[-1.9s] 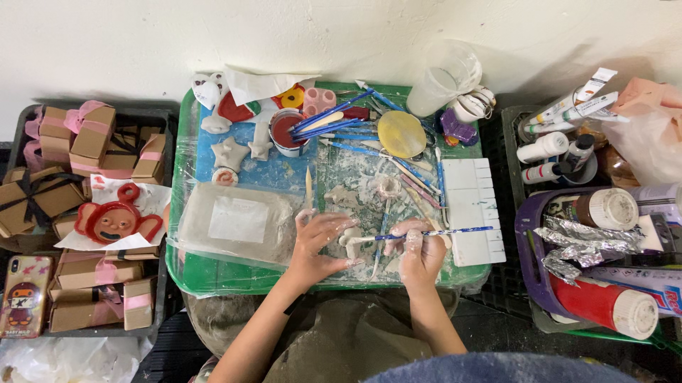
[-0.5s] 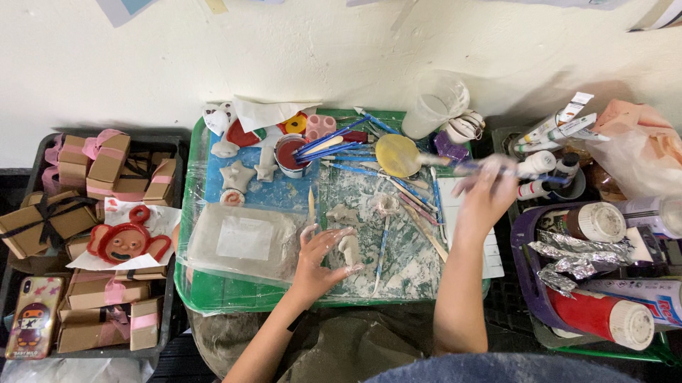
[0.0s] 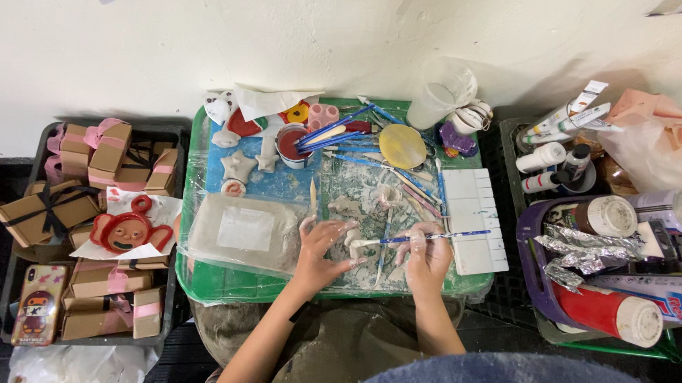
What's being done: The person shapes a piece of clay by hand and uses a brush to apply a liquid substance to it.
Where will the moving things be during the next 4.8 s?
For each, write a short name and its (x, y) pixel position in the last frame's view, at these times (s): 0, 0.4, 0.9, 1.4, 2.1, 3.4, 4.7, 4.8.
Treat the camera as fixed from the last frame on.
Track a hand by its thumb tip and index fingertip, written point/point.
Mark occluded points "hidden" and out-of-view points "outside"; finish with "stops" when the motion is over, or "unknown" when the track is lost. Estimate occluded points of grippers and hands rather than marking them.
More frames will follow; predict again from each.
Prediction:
grey clay piece: (355, 244) (355, 243) (352, 246) (353, 243) (352, 243) (362, 231) (374, 231) (374, 232)
clay-smeared blue paintbrush: (422, 238) (421, 236) (417, 230) (437, 229) (384, 230) (400, 232) (406, 217) (406, 217)
left hand: (362, 263)/(352, 224) (361, 263)/(355, 225) (363, 267)/(356, 228) (362, 261)/(353, 224) (362, 262)/(351, 223) (360, 246)/(357, 213) (369, 246)/(371, 219) (370, 245)/(371, 221)
right hand: (417, 232)/(412, 233) (414, 230)/(410, 230) (423, 222)/(414, 223) (441, 223)/(427, 235) (362, 244)/(361, 235) (377, 242)/(376, 225) (393, 227)/(383, 218) (393, 226)/(382, 220)

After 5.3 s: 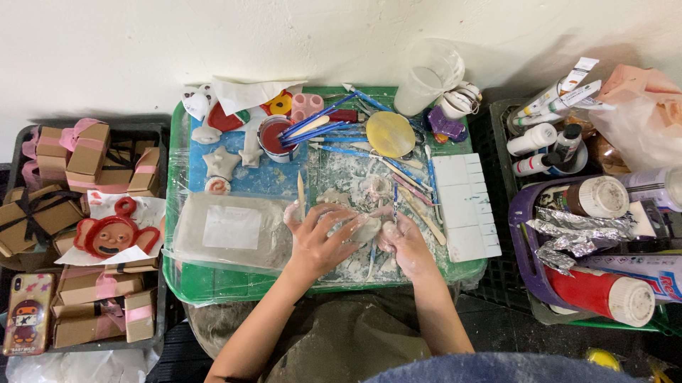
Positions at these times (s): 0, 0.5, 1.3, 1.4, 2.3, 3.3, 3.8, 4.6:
grey clay piece: (367, 230) (366, 227) (371, 233) (372, 232) (379, 243) (361, 239) stops
clay-smeared blue paintbrush: (395, 212) (399, 238) (412, 216) (413, 213) (402, 219) (477, 234) (432, 216) (432, 208)
left hand: (360, 239)/(359, 221) (360, 237)/(359, 220) (372, 240)/(367, 221) (374, 247)/(369, 216) (379, 266)/(386, 227) (361, 255)/(367, 223) (356, 253)/(361, 222) (359, 250)/(359, 225)
right hand: (389, 223)/(373, 216) (380, 234)/(384, 223) (388, 230)/(380, 220) (396, 223)/(382, 217) (406, 245)/(375, 229) (495, 218)/(451, 217) (414, 217)/(415, 211) (412, 213)/(415, 204)

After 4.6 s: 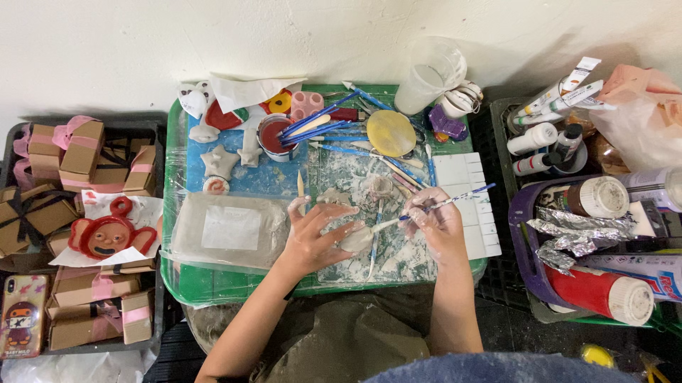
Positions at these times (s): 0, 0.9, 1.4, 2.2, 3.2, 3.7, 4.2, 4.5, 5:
grey clay piece: (357, 240) (356, 241) (345, 233) (339, 229) (334, 216) (334, 208) (334, 223) (334, 224) (336, 231)
clay-smeared blue paintbrush: (432, 209) (434, 212) (431, 243) (420, 240) (435, 242) (401, 216) (367, 244) (356, 245) (359, 248)
left hand: (359, 250)/(359, 226) (363, 256)/(357, 225) (357, 256)/(345, 218) (350, 248)/(341, 211) (326, 225)/(350, 204) (322, 217)/(340, 190) (324, 238)/(340, 207) (333, 243)/(344, 210) (344, 251)/(347, 225)
right hand: (412, 214)/(415, 205) (420, 212)/(425, 205) (417, 246)/(426, 242) (399, 239)/(414, 238) (407, 229)/(419, 235) (384, 224)/(380, 216) (360, 248)/(352, 225) (354, 250)/(346, 227) (356, 249)/(347, 228)

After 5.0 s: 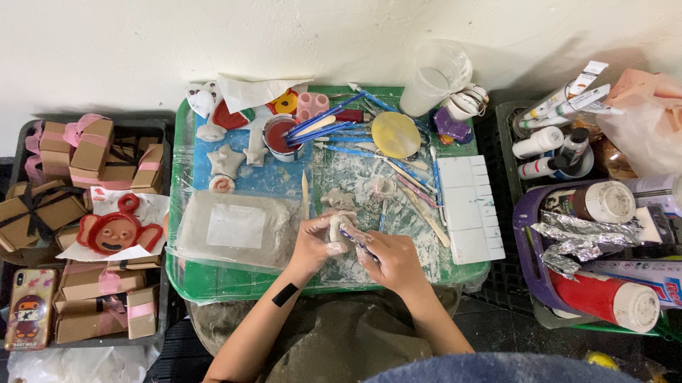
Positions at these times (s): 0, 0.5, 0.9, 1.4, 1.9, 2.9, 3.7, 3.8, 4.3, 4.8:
clay-smeared blue paintbrush: (362, 247) (368, 251) (439, 227) (418, 222) (511, 162) (414, 229) (427, 231) (420, 242) (426, 227) (409, 227)
left hand: (347, 250)/(351, 223) (341, 252)/(348, 222) (356, 257)/(346, 214) (362, 259)/(349, 221) (342, 250)/(339, 208) (341, 242)/(334, 216) (341, 246)/(337, 218) (343, 245)/(338, 219) (342, 241)/(341, 220) (351, 248)/(337, 217)
right hand: (359, 247)/(350, 226) (360, 251)/(356, 232) (416, 225)/(405, 217) (406, 219)/(408, 210) (473, 147)/(484, 144) (409, 220)/(409, 216) (420, 225)/(423, 218) (417, 237)/(418, 225) (421, 220)/(423, 213) (404, 222)/(403, 216)

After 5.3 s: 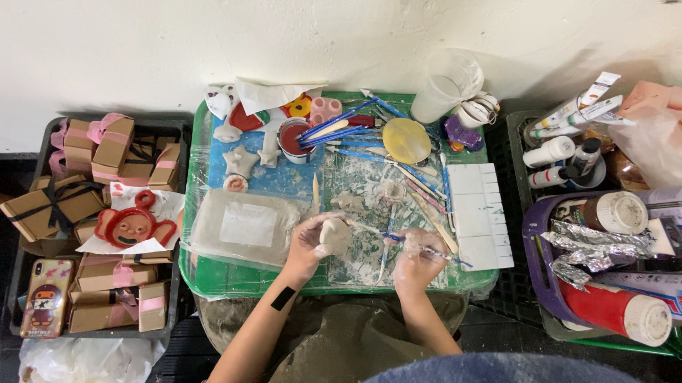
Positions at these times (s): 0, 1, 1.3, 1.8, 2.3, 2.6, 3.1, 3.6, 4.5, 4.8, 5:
grey clay piece: (336, 236) (331, 234) (332, 234) (331, 234) (332, 233) (335, 234) (341, 235) (349, 240) (367, 250) stops
clay-smeared blue paintbrush: (410, 244) (409, 254) (409, 254) (366, 278) (365, 282) (373, 246) (369, 236) (368, 243) (376, 232) (373, 229) (392, 217)
left hand: (328, 250)/(338, 218) (331, 247)/(333, 215) (332, 250)/(335, 216) (333, 252)/(334, 216) (336, 251)/(332, 215) (341, 255)/(336, 217) (353, 257)/(344, 217) (352, 257)/(348, 223) (363, 268)/(367, 243) (364, 251)/(369, 243) (364, 253)/(366, 237)
right hand: (408, 230)/(410, 234) (386, 248)/(397, 248) (388, 253)/(397, 252) (357, 248)/(343, 235) (359, 254)/(345, 243) (357, 239)/(359, 222) (354, 236)/(355, 224) (364, 246)/(362, 233) (375, 260)/(356, 222) (375, 264)/(358, 226) (392, 251)/(376, 214)

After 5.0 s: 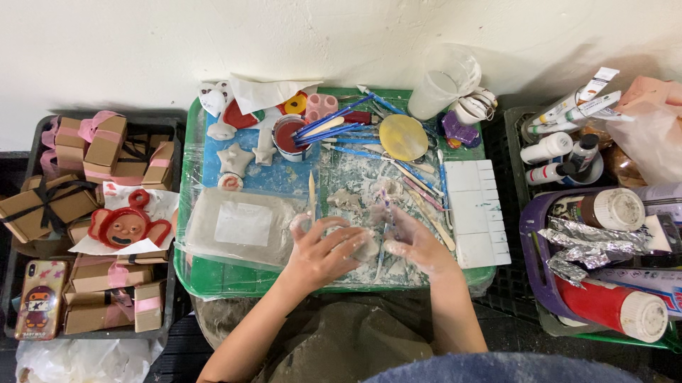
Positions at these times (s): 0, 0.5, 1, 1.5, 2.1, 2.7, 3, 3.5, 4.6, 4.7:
grey clay piece: (364, 247) (356, 231) (355, 230) (357, 228) (361, 233) (359, 235) (356, 225) (355, 224) (355, 231) (357, 233)
clay-smeared blue paintbrush: (389, 216) (469, 245) (444, 243) (453, 231) (439, 221) (458, 231) (448, 228) (416, 217) (393, 205) (385, 208)
left hand: (361, 253)/(363, 237) (357, 247)/(353, 214) (359, 249)/(351, 214) (356, 243)/(343, 204) (362, 249)/(344, 204) (368, 253)/(342, 208) (363, 240)/(340, 202) (360, 240)/(333, 186) (360, 248)/(333, 198) (361, 248)/(340, 202)
right hand: (389, 251)/(373, 213) (484, 247)/(470, 242) (445, 243)/(439, 234) (453, 221)/(449, 219) (439, 211)/(435, 207) (466, 222)/(458, 218) (459, 219)/(436, 222) (414, 206)/(399, 212) (365, 232)/(375, 199) (358, 233)/(376, 193)

